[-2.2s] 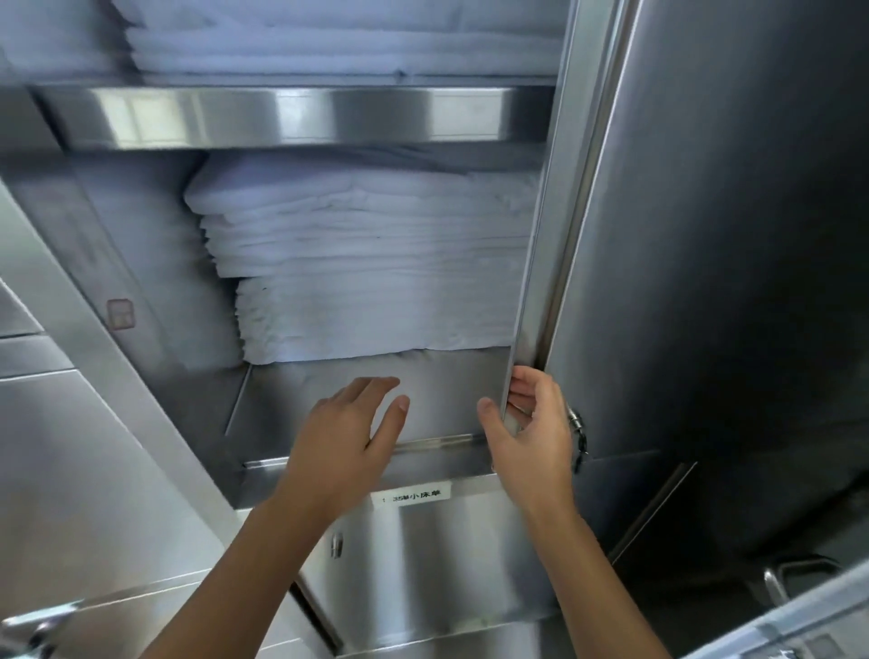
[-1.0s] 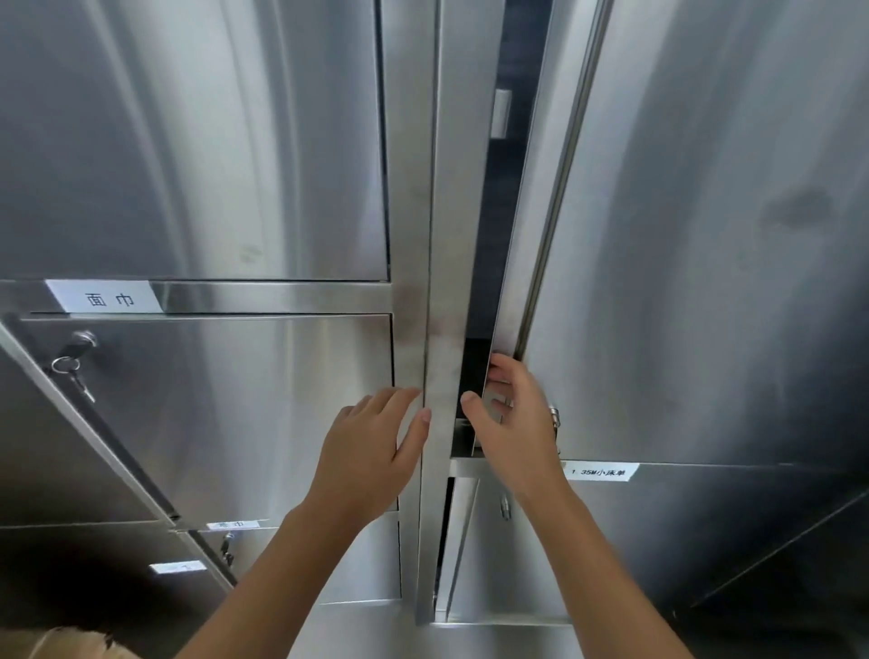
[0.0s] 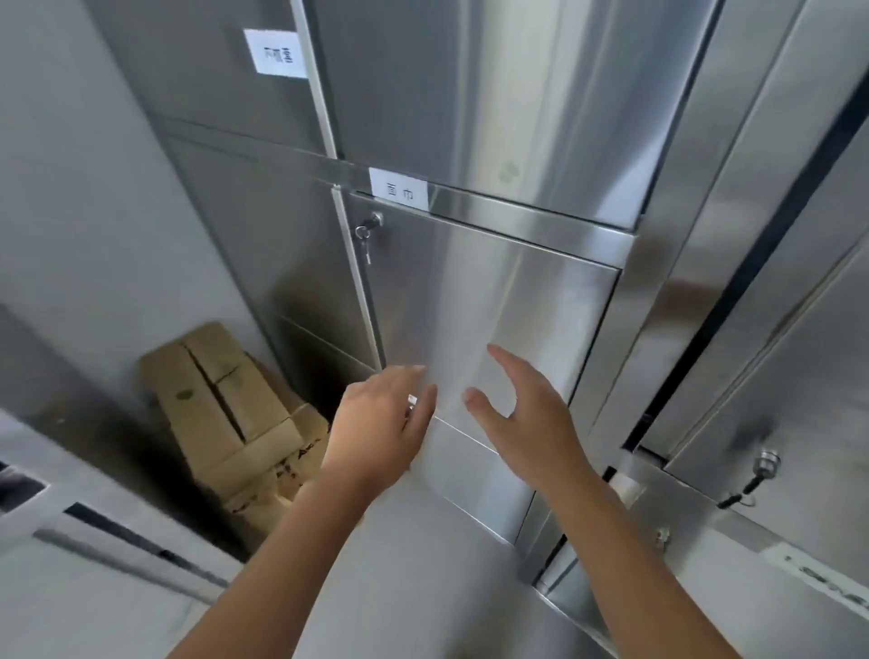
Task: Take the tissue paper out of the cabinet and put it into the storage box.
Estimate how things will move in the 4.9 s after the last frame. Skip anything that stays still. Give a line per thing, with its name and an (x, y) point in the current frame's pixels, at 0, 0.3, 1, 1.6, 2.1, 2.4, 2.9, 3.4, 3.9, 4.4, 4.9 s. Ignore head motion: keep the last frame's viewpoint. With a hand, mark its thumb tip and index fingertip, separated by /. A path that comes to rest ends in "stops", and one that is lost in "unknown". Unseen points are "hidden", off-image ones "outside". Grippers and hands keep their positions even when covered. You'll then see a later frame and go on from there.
short stainless steel sliding door: (747, 611) (747, 611) (747, 611) (747, 611) (747, 611) (747, 611) outside outside outside outside outside
left hand: (433, 386)/(425, 376) (295, 464)/(289, 443) (525, 442)/(510, 422) (552, 480)/(555, 469) (567, 502)/(574, 487) (574, 475)/(580, 462) (576, 498)/(580, 486) (664, 550)/(658, 499) (664, 558)/(653, 508) (697, 583)/(663, 502) (735, 620)/(690, 526)
right hand: (469, 386)/(489, 342) (364, 442)/(374, 396) (563, 449)/(582, 420) (595, 517)/(625, 512) (601, 528)/(639, 522) (599, 483)/(624, 479) (612, 501)/(650, 494) (664, 602)/(704, 595) (703, 631)/(743, 616) (711, 636)/(746, 618) outside

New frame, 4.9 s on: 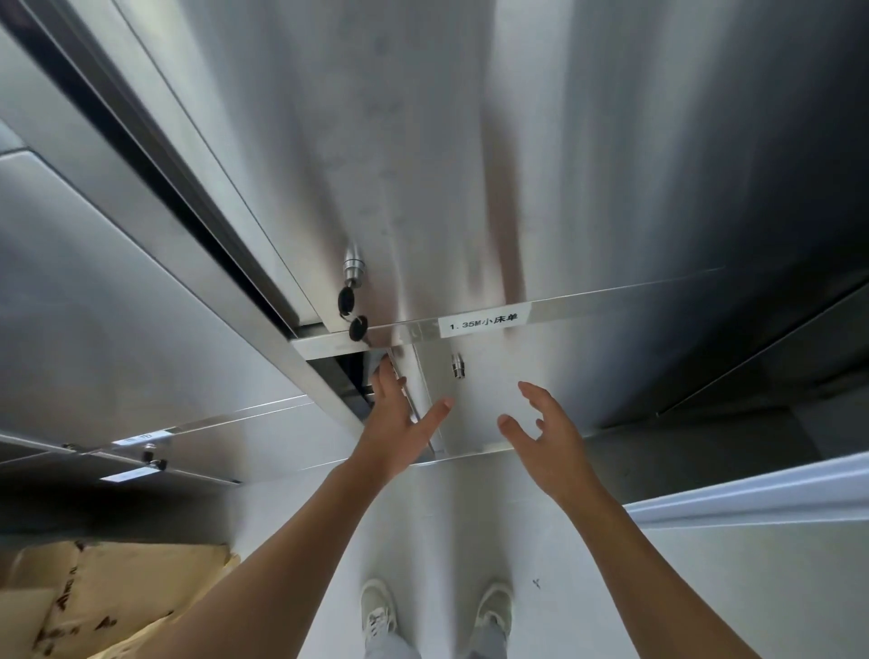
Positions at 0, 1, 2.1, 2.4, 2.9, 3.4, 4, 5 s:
short stainless steel sliding door: (557, 374) (640, 358) stops
pale yellow tissue pack: hidden (395, 363) (395, 363) (395, 363) (395, 363) (395, 363) (395, 363) (391, 434)
left hand: (451, 399)/(399, 354) (485, 394)/(466, 366) (365, 440)/(358, 418) (337, 448)/(336, 426) (311, 451)/(316, 423) (354, 454)/(350, 439) (364, 425)/(368, 415) (339, 469)/(349, 460)
right hand: (501, 416)/(517, 383) (541, 426)/(562, 394) (428, 442)/(442, 406) (409, 444)/(428, 406) (369, 451)/(394, 415) (391, 432)/(400, 407) (390, 397)/(392, 374) (413, 448)/(409, 443)

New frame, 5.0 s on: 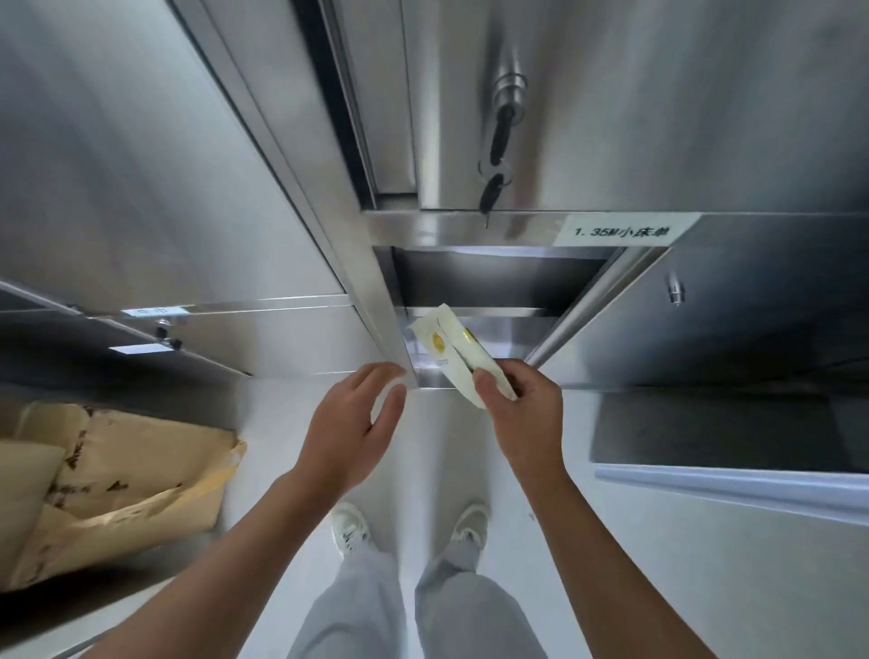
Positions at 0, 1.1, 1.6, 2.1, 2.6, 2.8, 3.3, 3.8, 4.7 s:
pale yellow tissue pack: (462, 353) (516, 403) outside hidden hidden hidden hidden outside outside
left hand: (399, 383)/(405, 375) (412, 400)/(436, 374) outside unknown
right hand: (481, 374)/(478, 367) (538, 441)/(532, 438) outside unknown

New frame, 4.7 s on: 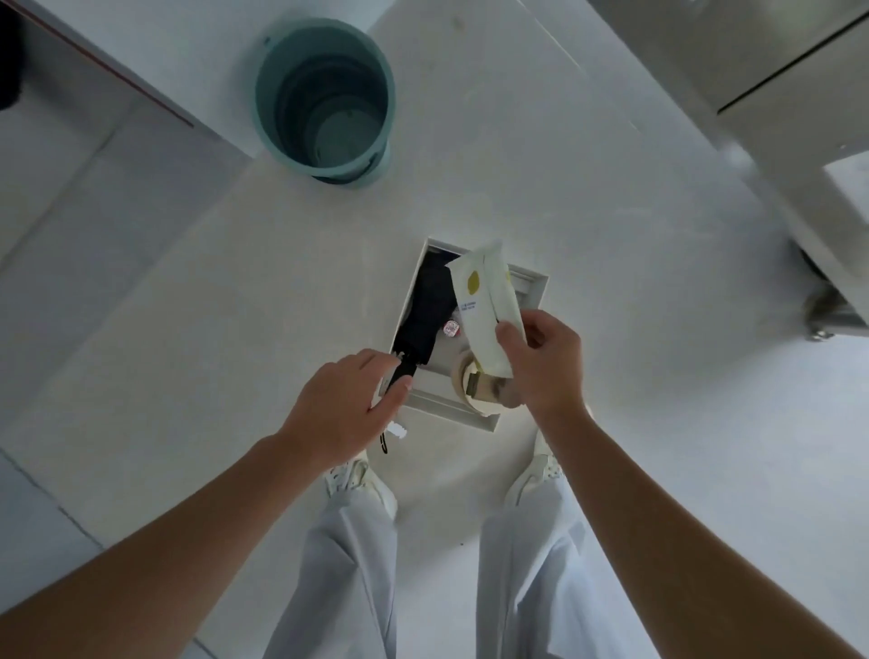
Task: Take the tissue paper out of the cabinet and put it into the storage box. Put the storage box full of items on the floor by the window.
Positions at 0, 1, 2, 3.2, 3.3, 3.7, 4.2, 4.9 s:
pale yellow tissue pack: (487, 308) (498, 343) (499, 342) (494, 366) (494, 366) (494, 366) hidden hidden
left hand: (405, 377)/(396, 364) (450, 348)/(440, 346) (471, 345)/(460, 342) unknown
right hand: (504, 329)/(498, 322) (519, 362)/(498, 349) (520, 354)/(516, 344) unknown

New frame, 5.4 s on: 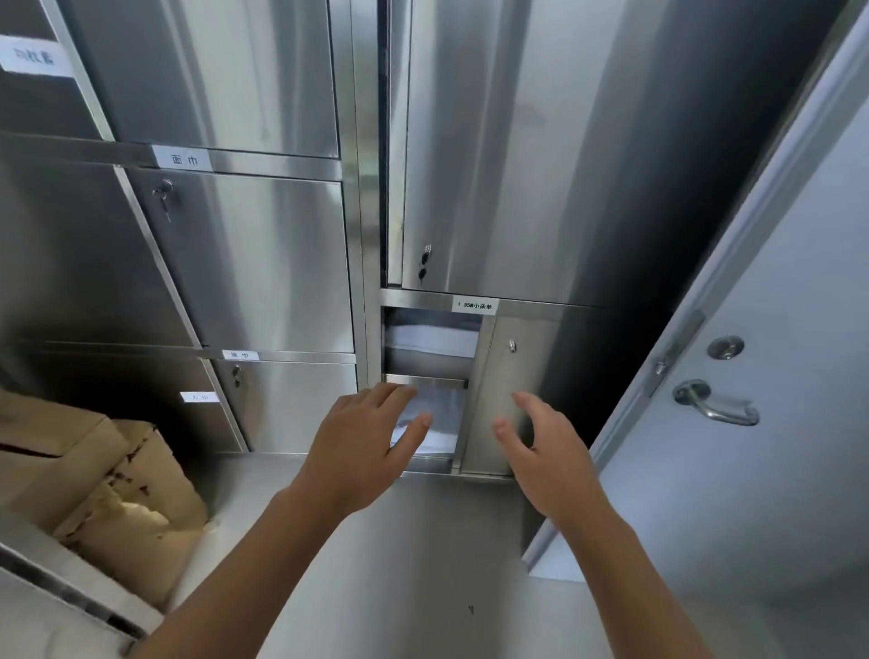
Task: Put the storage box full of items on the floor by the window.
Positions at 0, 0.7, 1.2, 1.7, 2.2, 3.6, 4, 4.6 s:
short stainless steel sliding door: (550, 380) (550, 380) (550, 380) (552, 371) (559, 371) (511, 381) (502, 384) (487, 389)
left hand: (423, 416)/(414, 398) (433, 310)/(425, 314) (431, 316)/(427, 321) (442, 310)/(435, 316) (419, 309)/(411, 316) (355, 293)/(360, 300) (359, 295)/(362, 302) (343, 293)/(345, 300)
right hand: (495, 417)/(509, 390) (473, 319)/(479, 316) (468, 324)/(479, 326) (468, 328)/(480, 325) (461, 328)/(475, 321) (391, 324)/(413, 319) (381, 324)/(402, 317) (361, 325)/(376, 312)

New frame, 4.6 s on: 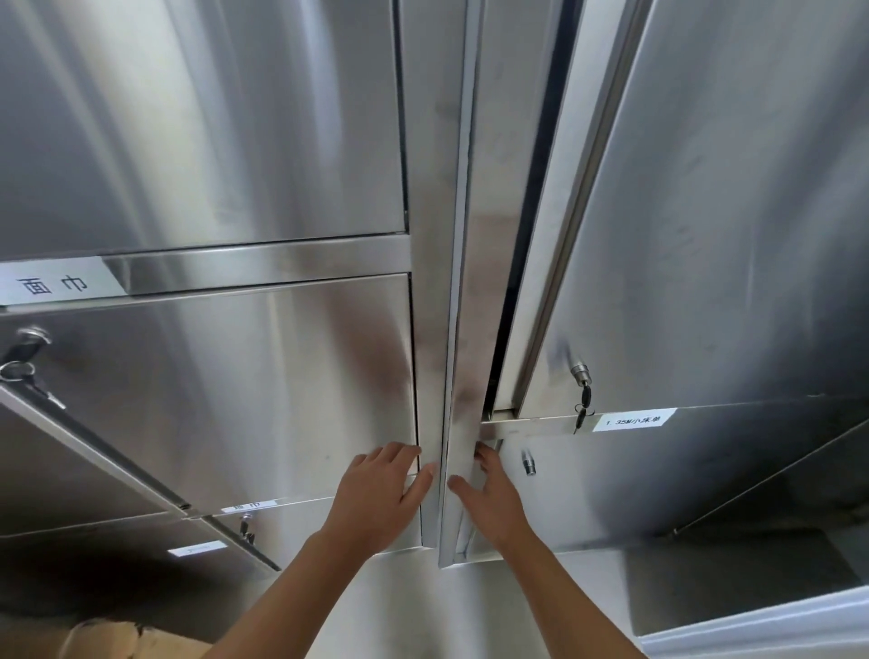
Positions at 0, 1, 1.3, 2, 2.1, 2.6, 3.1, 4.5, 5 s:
short stainless steel sliding door: (611, 489) (621, 465) (621, 465) (621, 465) (621, 465) hidden hidden hidden hidden
left hand: (429, 465)/(422, 451) (504, 505)/(496, 487) (616, 543)/(592, 510) outside outside unknown
right hand: (451, 481)/(466, 447) (538, 525)/(557, 487) (668, 573)/(693, 527) outside unknown

